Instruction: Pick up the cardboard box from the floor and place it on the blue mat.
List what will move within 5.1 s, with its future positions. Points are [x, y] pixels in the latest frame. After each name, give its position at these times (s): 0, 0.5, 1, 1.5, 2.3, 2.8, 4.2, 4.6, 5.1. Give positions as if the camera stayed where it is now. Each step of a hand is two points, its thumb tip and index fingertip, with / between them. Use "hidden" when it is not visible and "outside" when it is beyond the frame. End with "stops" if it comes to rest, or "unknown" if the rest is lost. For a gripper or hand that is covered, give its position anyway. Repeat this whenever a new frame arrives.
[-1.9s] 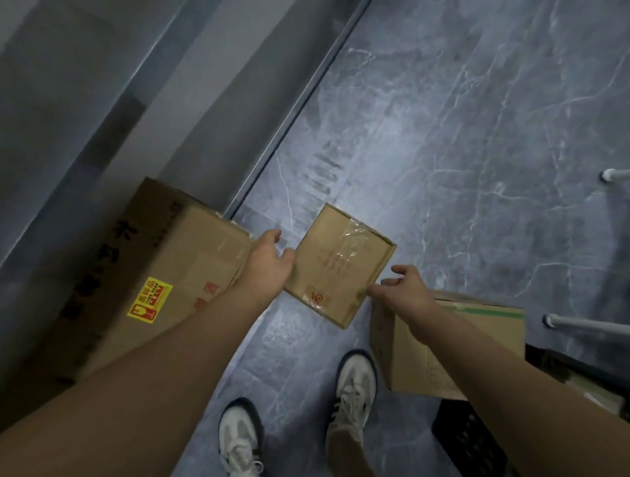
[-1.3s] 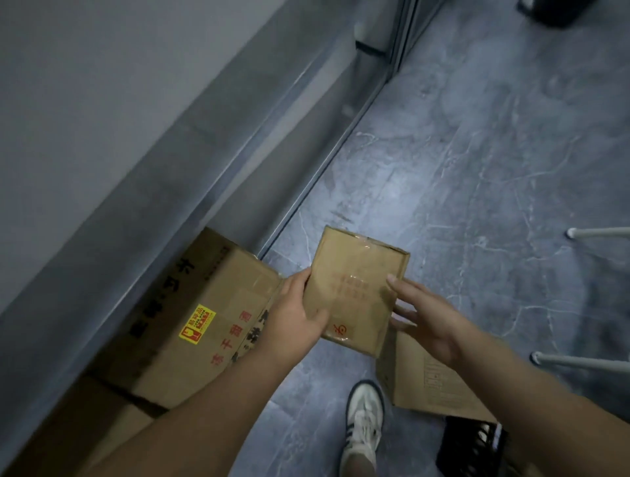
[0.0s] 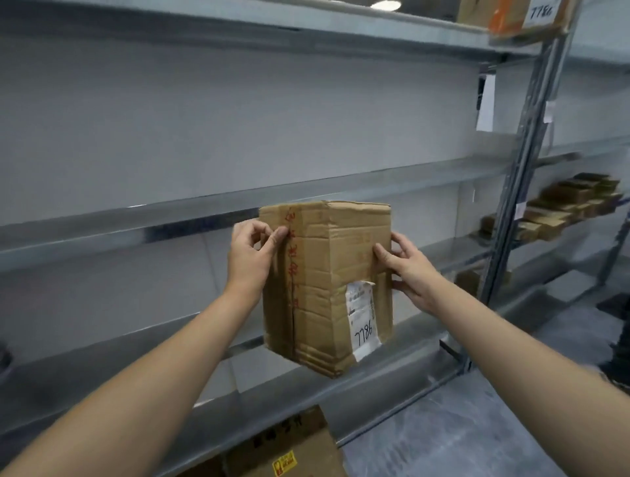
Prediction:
small cardboard box with red print and 7786 label: [327, 285] [80, 377] hidden hidden hidden hidden hidden hidden hidden
left hand: [286, 230]/[272, 236] outside unknown
right hand: [374, 247]/[381, 232] [122, 323]/[139, 307] outside unknown

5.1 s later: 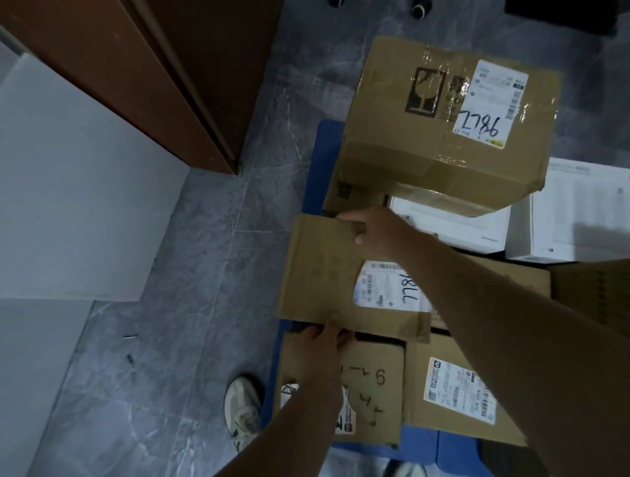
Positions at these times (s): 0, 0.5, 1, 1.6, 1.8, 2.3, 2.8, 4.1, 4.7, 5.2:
left hand: [336, 315]/[343, 329] [372, 304]/[378, 316] unknown
right hand: [361, 238]/[338, 214] [387, 254]/[381, 213] unknown

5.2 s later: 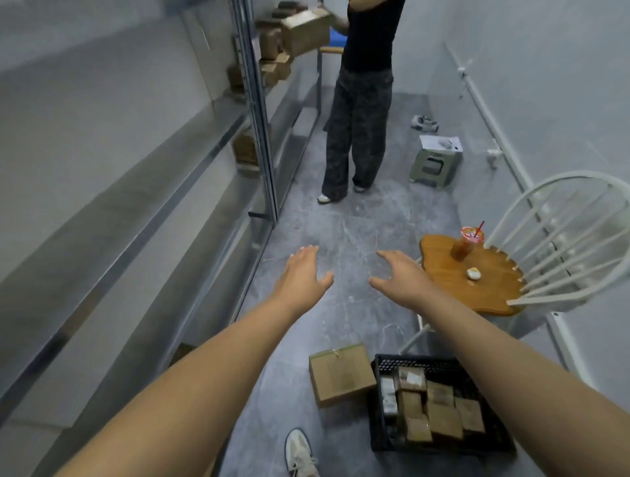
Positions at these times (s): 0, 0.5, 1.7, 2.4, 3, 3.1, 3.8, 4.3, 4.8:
cardboard box with JN logos and green stripe: [342, 374] [342, 374] [310, 275] [243, 210] outside outside hidden hidden hidden
left hand: [332, 270]/[313, 244] [316, 309]/[304, 301] [277, 265]/[277, 279] [197, 241]/[185, 246] outside outside unknown
right hand: [367, 276]/[380, 249] [359, 316]/[366, 303] [334, 264]/[338, 269] [288, 203]/[284, 189] outside outside unknown

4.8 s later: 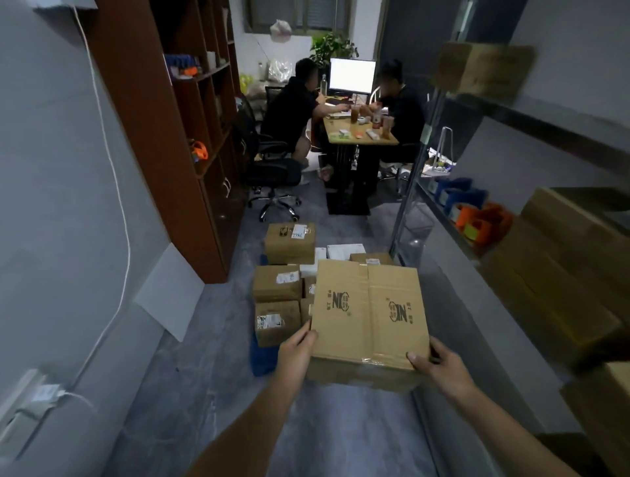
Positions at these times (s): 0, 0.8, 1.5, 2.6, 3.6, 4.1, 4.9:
cardboard box with JN logos and green stripe: [367, 323] [335, 255] [327, 280] [322, 288] stops
left hand: [315, 333]/[314, 321] [306, 249]/[306, 250] [308, 278]/[306, 277] [300, 290]/[296, 282] [329, 206]/[334, 194] [494, 178]/[516, 149] unknown
right hand: [408, 357]/[412, 338] [360, 261]/[360, 256] [346, 281]/[348, 275] [341, 295]/[341, 288] [352, 210]/[364, 202] [501, 186]/[551, 158] unknown

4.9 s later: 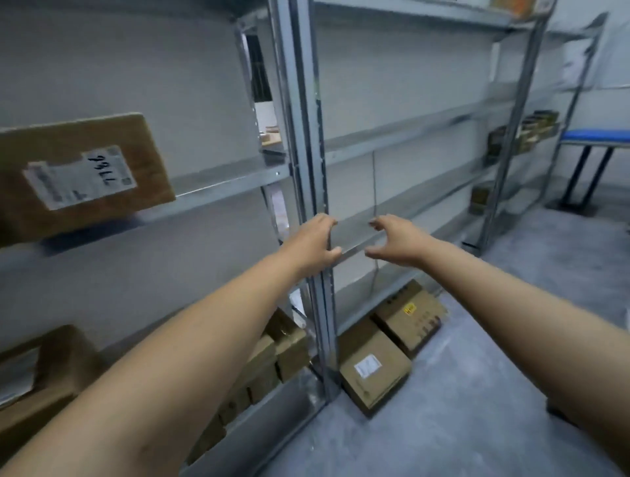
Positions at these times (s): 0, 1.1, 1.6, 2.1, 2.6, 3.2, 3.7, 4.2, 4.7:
flat cardboard box with router drawing: [372, 366] [372, 366] [372, 366] [366, 357] [381, 360] [409, 337] [396, 346] outside outside
left hand: [343, 248]/[336, 221] [395, 243]/[387, 235] [390, 312]/[383, 312] [350, 375]/[346, 378] [356, 372]/[357, 376] [382, 368]/[382, 372] [415, 425]/[411, 419] outside unknown
right hand: [364, 251]/[371, 221] [406, 244]/[407, 234] [415, 306]/[409, 300] [393, 347]/[392, 343] [399, 344]/[404, 347] [433, 314]/[427, 313] [396, 312]/[376, 308] outside outside

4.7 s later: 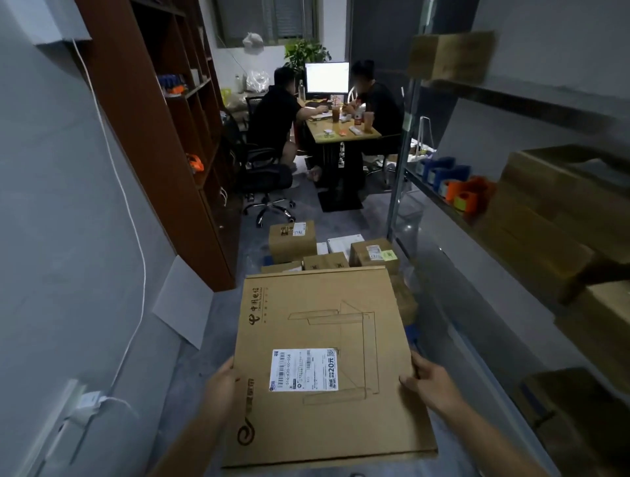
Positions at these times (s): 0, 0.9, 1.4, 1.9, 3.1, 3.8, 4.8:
flat cardboard box with router drawing: [325, 366] [283, 215] [291, 231] [295, 233] [292, 195] [292, 195] hidden
left hand: [243, 372]/[248, 356] [246, 228]/[251, 225] [263, 239]/[265, 237] [269, 239]/[269, 241] [313, 115]/[312, 106] [343, 120]/[357, 103] outside
right hand: [400, 383]/[397, 353] [321, 228]/[324, 225] [323, 242]/[320, 239] [325, 244]/[324, 238] [329, 118]/[333, 109] [358, 130]/[376, 120] unknown

